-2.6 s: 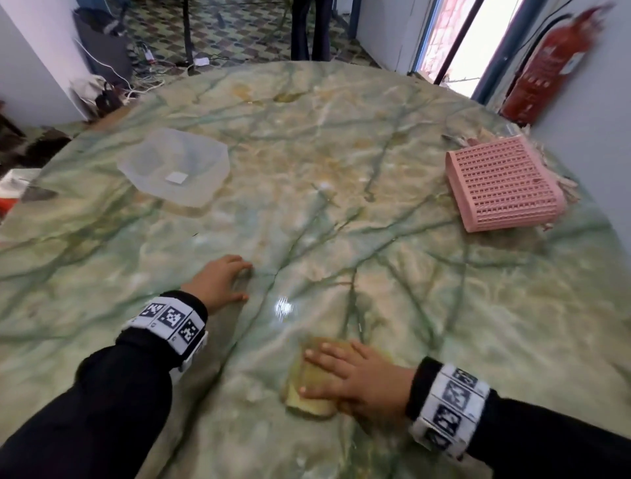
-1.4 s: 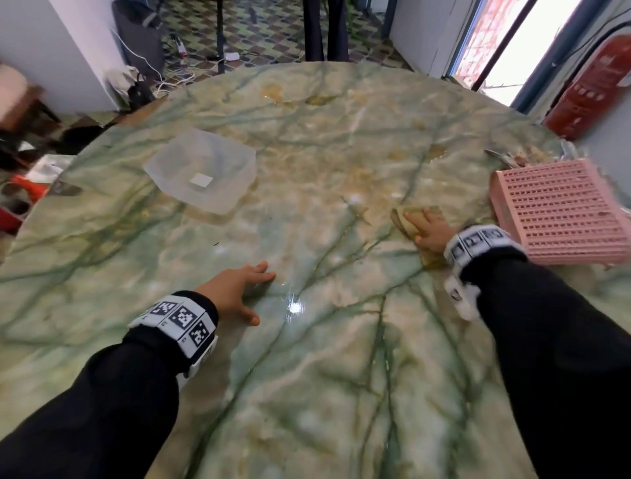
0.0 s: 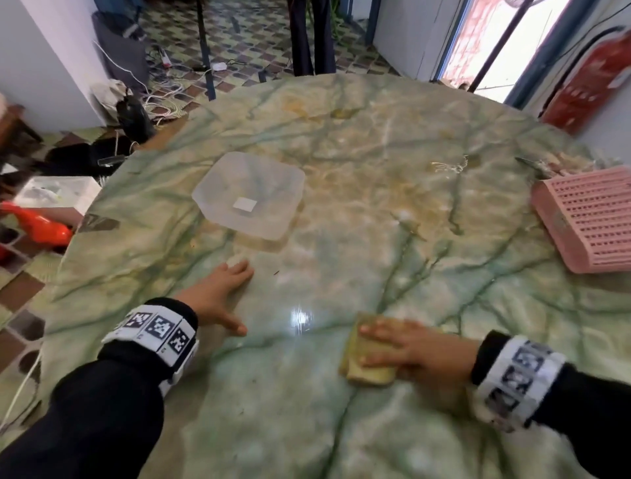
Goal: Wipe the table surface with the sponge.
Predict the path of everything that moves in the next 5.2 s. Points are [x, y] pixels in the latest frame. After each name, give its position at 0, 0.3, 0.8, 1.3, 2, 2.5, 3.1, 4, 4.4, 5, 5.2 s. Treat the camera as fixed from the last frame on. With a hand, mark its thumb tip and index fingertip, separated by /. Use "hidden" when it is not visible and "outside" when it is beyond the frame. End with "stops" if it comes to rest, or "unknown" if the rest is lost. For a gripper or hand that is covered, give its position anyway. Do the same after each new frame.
yellow sponge cloth: [372, 351] [384, 225] [371, 310] [341, 230] [412, 266] [256, 466] [167, 390] [157, 264] [150, 265] [119, 218] [178, 185]
left hand: [246, 330]/[249, 264] [238, 341]/[247, 263] [238, 340]/[244, 262] [237, 340]/[240, 262] [239, 334]/[246, 264] [145, 365]/[185, 288] [139, 367]/[170, 295] [104, 243]/[135, 212] [98, 236]/[137, 201] [130, 174]/[154, 171] [147, 167]/[173, 158]
right hand: [383, 374]/[354, 360] [377, 234]/[371, 210] [374, 327]/[353, 312] [345, 248]/[333, 225] [407, 280]/[409, 249] outside/[234, 449] [173, 424]/[152, 384] [150, 284]/[151, 250] [142, 283]/[155, 250] [114, 237]/[119, 210] [167, 197]/[183, 176]

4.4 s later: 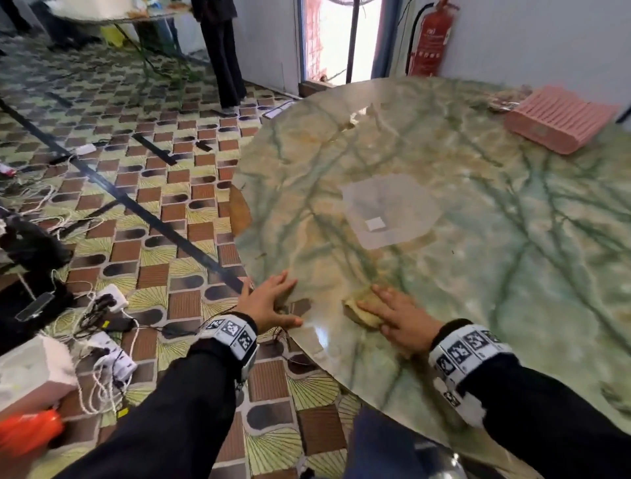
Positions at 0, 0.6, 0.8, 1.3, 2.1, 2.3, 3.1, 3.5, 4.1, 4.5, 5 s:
yellow sponge cloth: [370, 308] [297, 296] [306, 242] [296, 230] [319, 211] [298, 186] [288, 161] [322, 182] [315, 173] [319, 133] [362, 164]
left hand: [302, 319]/[295, 274] [260, 258]/[275, 244] [256, 246]/[269, 227] [250, 214]/[265, 203] [250, 180]/[273, 164] [250, 177]/[274, 165] [266, 144]/[293, 137] [266, 140]/[301, 129] [277, 129]/[313, 123] [290, 120]/[320, 119] [304, 116]/[332, 117]
right hand: [381, 325]/[358, 296] [313, 312]/[287, 290] [309, 256]/[299, 234] [300, 246]/[292, 223] [309, 220]/[325, 201] [287, 194]/[299, 179] [279, 175]/[285, 153] [311, 181]/[337, 178] [303, 179]/[328, 168] [306, 137]/[320, 127] [353, 163]/[376, 161]

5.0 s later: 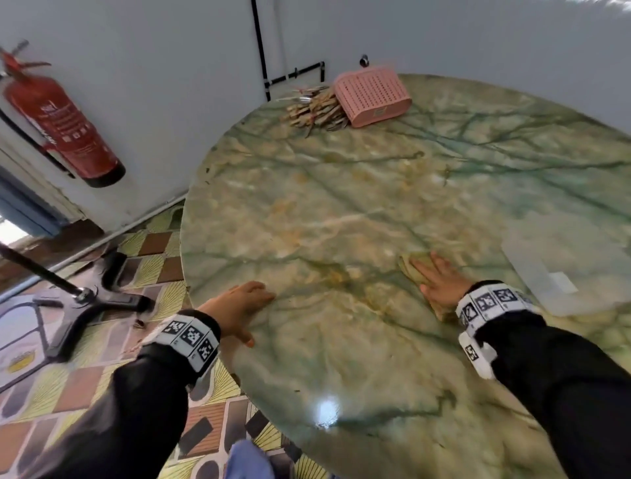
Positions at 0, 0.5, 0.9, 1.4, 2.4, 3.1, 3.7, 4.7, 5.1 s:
yellow sponge cloth: [421, 272] [295, 358] [358, 283] [392, 339] [291, 220] [266, 205] [291, 190] [230, 166] [289, 155]
left hand: [255, 345]/[276, 290] [237, 325]/[265, 274] [236, 325]/[265, 273] [225, 324]/[262, 274] [206, 219]/[224, 194] [198, 205]/[229, 182] [199, 197]/[231, 174] [226, 154]/[262, 143] [236, 140]/[265, 129]
right hand: [418, 283]/[415, 254] [298, 386]/[277, 349] [346, 292]/[354, 266] [359, 348]/[380, 316] [281, 230]/[291, 211] [256, 217]/[268, 197] [282, 194]/[298, 182] [209, 168]/[237, 167] [275, 159]/[294, 153]

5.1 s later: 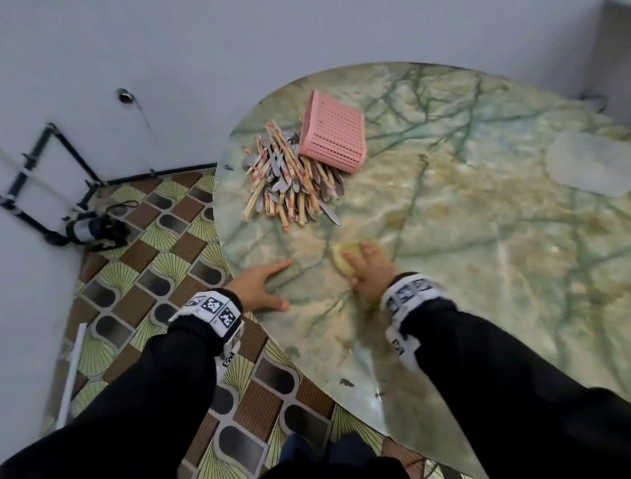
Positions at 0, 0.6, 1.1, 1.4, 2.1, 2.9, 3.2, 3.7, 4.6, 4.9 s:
yellow sponge cloth: [352, 258] [461, 233] [375, 267] [461, 216] [457, 249] [415, 261] [332, 253] [402, 226] [421, 160] [424, 210]
left hand: [288, 308]/[290, 258] [300, 293]/[301, 255] [333, 283]/[332, 240] [333, 284]/[330, 239] [329, 285]/[328, 240] [326, 277]/[329, 243] [274, 275]/[280, 248] [285, 278]/[293, 249] [381, 245]/[381, 205] [380, 245]/[380, 205]
right hand: [349, 277]/[344, 250] [455, 241]/[462, 220] [383, 283]/[360, 264] [458, 222]/[456, 205] [460, 257]/[436, 243] [422, 271]/[401, 252] [333, 265]/[318, 251] [431, 244]/[403, 219] [421, 165]/[413, 153] [432, 221]/[412, 204]

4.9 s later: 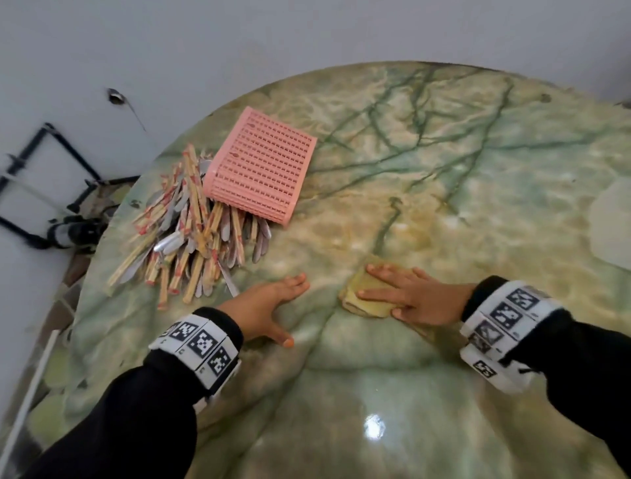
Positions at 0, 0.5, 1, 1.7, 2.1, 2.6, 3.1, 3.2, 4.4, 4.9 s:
yellow sponge cloth: [371, 291] [310, 230] [466, 208] [507, 273] [345, 433] [415, 272] [570, 370] [562, 298] [412, 288] [444, 226]
left hand: [294, 340]/[312, 275] [293, 341]/[310, 277] [293, 341]/[311, 274] [295, 340]/[310, 276] [295, 341]/[309, 276] [293, 340]/[309, 275] [377, 370]/[382, 303] [391, 375]/[392, 304] [390, 377]/[387, 300] [388, 379]/[386, 301]
right hand: [378, 311]/[357, 279] [323, 244]/[303, 223] [464, 222]/[465, 194] [496, 291]/[517, 261] [352, 474]/[308, 440] [416, 295]/[407, 259] [583, 387]/[570, 328] [556, 308]/[559, 273] [435, 301]/[400, 277] [451, 252]/[434, 216]

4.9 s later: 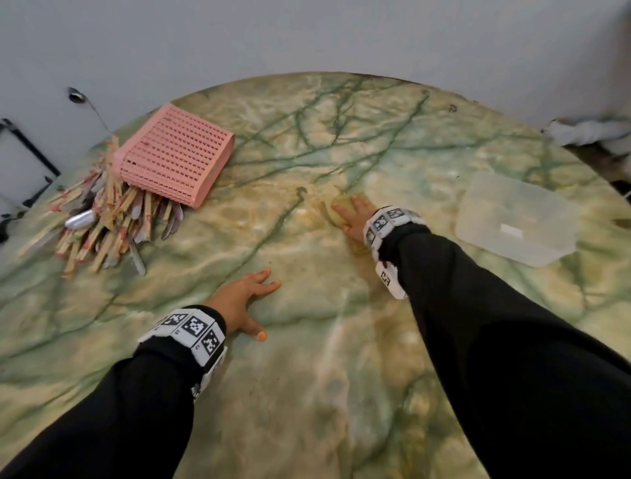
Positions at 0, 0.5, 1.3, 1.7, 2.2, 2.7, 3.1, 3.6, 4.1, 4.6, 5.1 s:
yellow sponge cloth: [340, 212] [488, 389] [613, 445] outside [442, 274] [427, 250] [382, 287] [374, 235] [521, 313] [477, 473] [503, 300]
left hand: [265, 336]/[276, 272] [265, 338]/[270, 271] [315, 411]/[318, 340] [364, 391]/[355, 322] [360, 391]/[352, 318] [358, 389]/[352, 318] [359, 391]/[354, 318] [360, 391]/[355, 317] [361, 394]/[351, 319] [359, 390]/[350, 315] [359, 388]/[353, 314]
right hand: [345, 235]/[334, 204] [484, 420]/[452, 373] [610, 460]/[608, 411] outside [445, 292]/[434, 258] [432, 263]/[418, 234] [396, 303]/[367, 278] [379, 254]/[363, 231] [528, 328]/[516, 286] outside/[449, 472] [499, 313]/[487, 278]

